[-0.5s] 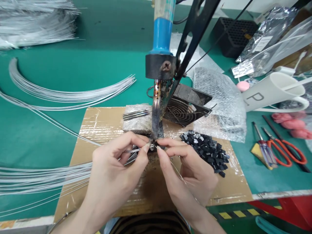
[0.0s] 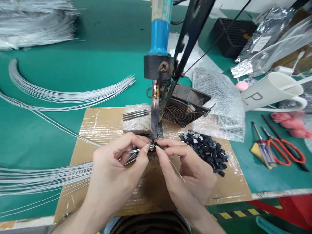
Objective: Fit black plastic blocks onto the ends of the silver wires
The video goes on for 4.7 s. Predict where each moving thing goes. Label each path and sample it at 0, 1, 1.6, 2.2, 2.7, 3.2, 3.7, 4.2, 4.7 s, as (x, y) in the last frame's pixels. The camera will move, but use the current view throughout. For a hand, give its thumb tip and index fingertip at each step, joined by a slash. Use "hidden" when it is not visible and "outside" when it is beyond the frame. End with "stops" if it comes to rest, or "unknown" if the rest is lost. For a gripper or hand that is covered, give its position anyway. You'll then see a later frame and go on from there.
pair of silver wires: (68, 131) (61, 136) hidden hidden hidden hidden hidden hidden hidden
pair of silver wires: hidden hidden hidden hidden hidden (60, 107) (43, 115) outside (44, 170)
thin solder wire: (177, 172) (198, 170) (230, 169) hidden hidden hidden hidden hidden (182, 186)
left hand: (148, 147)/(151, 153) (135, 155)/(140, 160) (123, 154)/(127, 150) (114, 92)/(111, 91) (98, 94)/(99, 97) (118, 94)/(113, 86) (101, 86)/(104, 90) (98, 147)/(92, 153) (126, 181)/(122, 185)
right hand: (159, 154)/(160, 155) (182, 146)/(183, 150) (243, 160)/(209, 150) (227, 157)/(199, 152) (225, 157)/(199, 154) (220, 157)/(197, 154) (216, 155)/(196, 155) (216, 165)/(195, 164) (153, 174)/(156, 186)

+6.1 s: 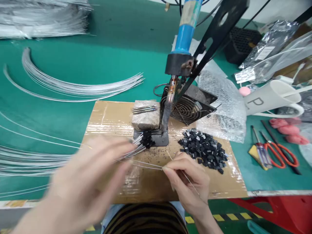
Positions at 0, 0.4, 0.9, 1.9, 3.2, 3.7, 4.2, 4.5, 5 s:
pair of silver wires: (71, 144) (80, 143) (83, 143) (82, 146) (81, 151) (80, 151) (79, 150) (81, 146) (81, 147)
thin solder wire: (186, 177) (185, 177) (183, 172) (187, 173) (186, 173) (185, 172) (186, 173) (187, 169) (188, 169)
left hand: (105, 171)/(115, 150) (153, 166)/(149, 177) (154, 160)/(153, 167) (155, 159)/(153, 169) (155, 159)/(155, 164) (154, 159)/(155, 165) (154, 160)/(154, 167) (155, 163)/(155, 169) (154, 161)/(153, 165)
right hand: (165, 169)/(165, 175) (161, 167)/(162, 173) (170, 161)/(158, 160) (163, 161)/(158, 163) (166, 158)/(160, 162) (161, 160)/(158, 161) (162, 160)/(159, 163) (165, 161)/(164, 167) (167, 160)/(162, 163)

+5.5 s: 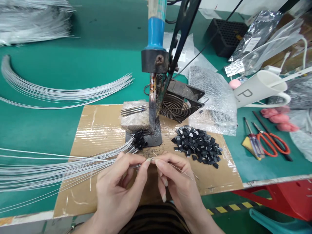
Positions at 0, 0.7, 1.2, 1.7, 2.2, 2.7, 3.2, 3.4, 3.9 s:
pair of silver wires: (63, 157) (64, 160) (65, 159) (66, 157) (70, 153) (70, 152) (70, 147) (70, 144) (72, 138)
small black plastic block: hidden hidden (178, 149) (164, 155) (155, 159) (155, 159) (155, 149) (154, 146) (153, 140)
thin solder wire: (179, 169) (193, 172) (200, 177) (195, 171) (187, 169) (187, 170) (176, 160) (186, 171) (181, 163)
left hand: (146, 164)/(146, 168) (144, 160)/(144, 161) (144, 160)/(144, 161) (142, 158)/(142, 160) (149, 161)/(148, 166) (149, 162)/(149, 169) (146, 152)/(146, 155) (147, 149)/(147, 152) (147, 142)/(148, 144)
right hand: (157, 161)/(153, 164) (175, 156)/(166, 154) (180, 153)/(178, 151) (165, 154)/(163, 154) (157, 155)/(156, 155) (158, 155)/(155, 157) (180, 153)/(174, 161) (174, 152)/(173, 164) (163, 148)/(166, 154)

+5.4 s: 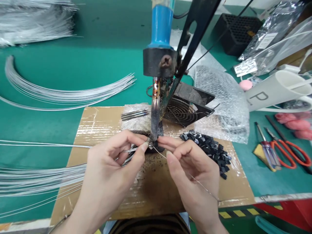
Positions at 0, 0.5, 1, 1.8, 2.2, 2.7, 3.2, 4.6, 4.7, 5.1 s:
pair of silver wires: (63, 146) (61, 145) (60, 146) (58, 146) (58, 146) (60, 145) (58, 146) (55, 146) stops
thin solder wire: (191, 176) (191, 176) (190, 178) (188, 178) (187, 180) (186, 181) (184, 181) (182, 181) stops
right hand: (167, 153)/(170, 165) (166, 154)/(169, 165) (166, 153)/(170, 165) (165, 154)/(167, 165) (164, 156)/(166, 166) (163, 157)/(165, 165) (163, 157)/(164, 165) (162, 158)/(163, 164) (162, 158)/(162, 165) (163, 155)/(162, 163)

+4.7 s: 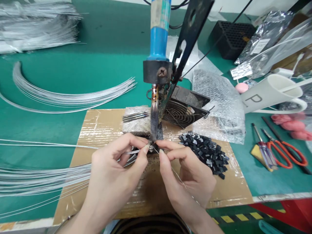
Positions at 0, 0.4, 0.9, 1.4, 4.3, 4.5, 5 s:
pair of silver wires: hidden hidden hidden hidden outside (24, 157) (37, 163)
thin solder wire: (180, 179) (179, 178) (180, 178) (179, 178) (291, 205) (251, 203) (175, 200)
left hand: (148, 149)/(149, 153) (147, 148)/(148, 153) (160, 142)/(152, 142) (147, 149)/(150, 153) (86, 129)/(80, 139) (107, 175)/(95, 187) (121, 179)/(112, 190)
right hand: (161, 158)/(162, 163) (162, 155)/(162, 162) (162, 154)/(162, 162) (161, 156)/(161, 162) outside/(255, 184) (203, 183)/(191, 197) (145, 184)/(152, 197)

